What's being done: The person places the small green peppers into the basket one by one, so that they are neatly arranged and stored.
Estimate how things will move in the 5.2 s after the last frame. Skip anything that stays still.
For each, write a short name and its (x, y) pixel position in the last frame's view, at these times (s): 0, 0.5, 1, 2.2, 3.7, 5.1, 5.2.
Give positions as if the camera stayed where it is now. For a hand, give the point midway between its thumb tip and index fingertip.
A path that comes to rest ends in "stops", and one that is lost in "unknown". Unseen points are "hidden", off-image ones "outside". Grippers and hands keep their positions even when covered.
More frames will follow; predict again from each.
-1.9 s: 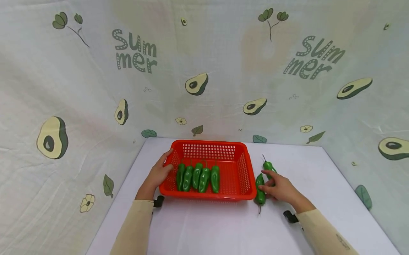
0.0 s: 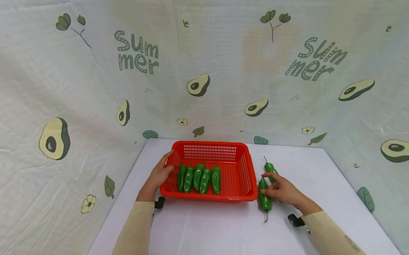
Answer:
small green pepper: (265, 195) (266, 192) (269, 187) (248, 154) (211, 166) (215, 176) (216, 176)
right hand: (265, 186) (266, 183) (268, 177) (248, 144) (209, 159) (214, 168) (214, 168)

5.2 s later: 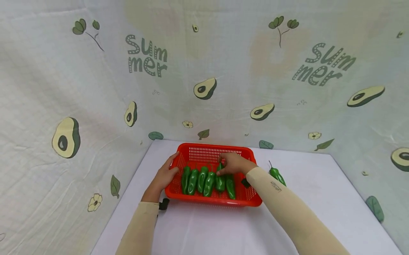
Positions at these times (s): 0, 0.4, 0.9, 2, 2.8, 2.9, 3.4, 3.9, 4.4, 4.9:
right hand: (219, 171) (221, 170) (234, 169) (277, 184) (286, 177) (286, 175) (281, 175) (279, 176) stops

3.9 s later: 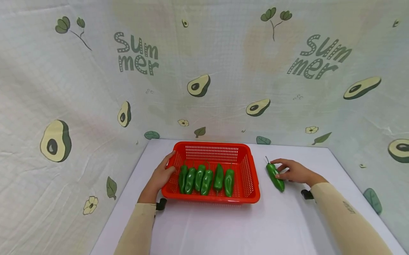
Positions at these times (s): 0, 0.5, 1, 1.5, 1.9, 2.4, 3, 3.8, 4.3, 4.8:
small green pepper: (275, 177) (273, 178) (273, 178) (274, 177) (271, 168) (261, 158) (232, 157) (211, 167) (209, 174) (208, 178)
right hand: (276, 172) (273, 173) (273, 172) (274, 171) (273, 160) (262, 149) (233, 149) (211, 161) (211, 168) (211, 172)

